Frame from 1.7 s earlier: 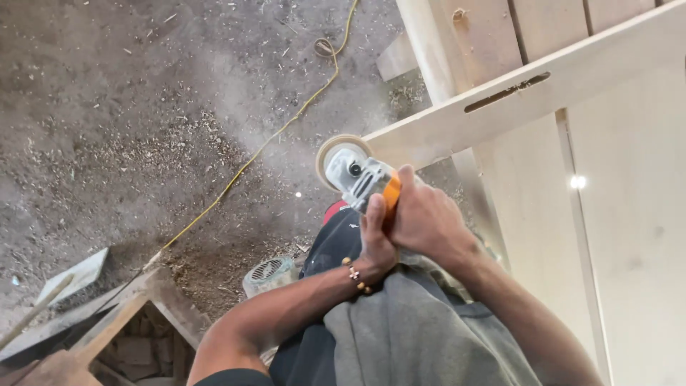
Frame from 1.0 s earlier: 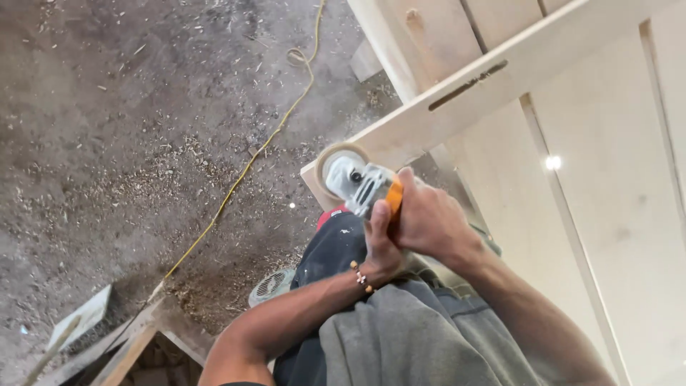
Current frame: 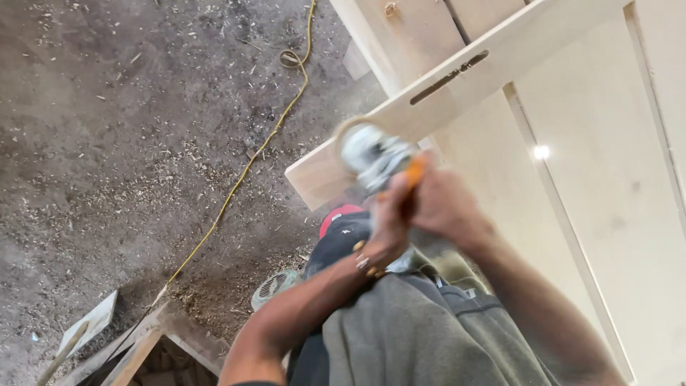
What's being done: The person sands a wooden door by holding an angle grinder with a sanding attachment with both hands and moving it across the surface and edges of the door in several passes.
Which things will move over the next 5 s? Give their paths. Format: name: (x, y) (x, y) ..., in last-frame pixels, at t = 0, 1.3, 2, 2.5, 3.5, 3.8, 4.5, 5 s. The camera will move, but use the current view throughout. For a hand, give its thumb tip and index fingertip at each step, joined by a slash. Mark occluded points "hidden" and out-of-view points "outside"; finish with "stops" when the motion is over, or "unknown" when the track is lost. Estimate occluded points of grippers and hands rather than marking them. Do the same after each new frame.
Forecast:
orange and silver angle grinder with sanding disc: (388, 166) (517, 112) (531, 97) (487, 95) (586, 58) outside outside (638, 48)
left hand: (397, 200)/(406, 209) (537, 114)/(533, 107) (538, 104)/(546, 102) (499, 107)/(507, 99) (605, 63)/(608, 55) outside outside (668, 56)/(662, 46)
right hand: (403, 201)/(420, 169) (518, 142)/(548, 117) (512, 135)/(555, 106) (496, 132)/(527, 94) (601, 96)/(628, 45) outside outside (647, 81)/(675, 49)

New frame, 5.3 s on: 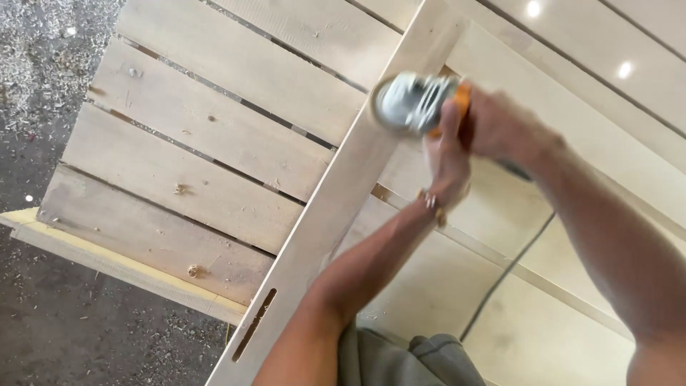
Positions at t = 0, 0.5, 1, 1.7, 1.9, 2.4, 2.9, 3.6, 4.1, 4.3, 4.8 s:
orange and silver angle grinder with sanding disc: (431, 106) (408, 139) (386, 151) (314, 286) (365, 233) (358, 244) (305, 325) (441, 146) (509, 151) (392, 187) (405, 195)
small crumpled piece of sandpaper: hidden hidden hidden hidden hidden hidden hidden (434, 187) (429, 331) (396, 305) (371, 307)
left hand: (446, 108)/(458, 100) (419, 145)/(432, 136) (395, 155)/(406, 144) (318, 302)/(335, 268) (374, 242)/(386, 224) (374, 250)/(383, 232) (308, 345)/(332, 304) (451, 171)/(449, 176) (449, 348)/(440, 344) (412, 315)/(416, 313) (371, 317)/(387, 298)
right hand: (445, 137)/(458, 103) (417, 171)/(433, 132) (386, 189)/(402, 157) (327, 308)/(336, 271) (369, 266)/(385, 233) (368, 276)/(381, 240) (321, 343)/(329, 309) (432, 184)/(444, 150) (443, 150)/(457, 134) (393, 225)/(402, 181) (400, 232)/(411, 193)

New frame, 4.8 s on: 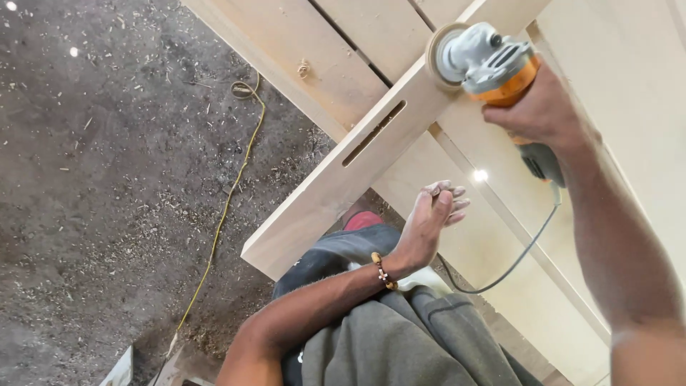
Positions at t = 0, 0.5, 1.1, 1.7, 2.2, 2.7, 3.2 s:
orange and silver angle grinder with sanding disc: (501, 71) (460, 132) (480, 75) (425, 149) (356, 192) (446, 207) (384, 214)
small crumpled piece of sandpaper: (438, 191) (440, 198) (441, 214) hidden hidden hidden hidden
left hand: (445, 195)/(452, 186) (443, 199)/(455, 193) (445, 209)/(450, 207) (442, 356)/(446, 334) (432, 362)/(439, 330) (396, 267)/(391, 248) (395, 239)/(384, 230)
right hand: (485, 115)/(506, 71) (456, 172)/(477, 132) (470, 121)/(496, 77) (420, 188)/(437, 152) (374, 225)/(384, 187) (423, 232)/(445, 202) (367, 235)/(393, 217)

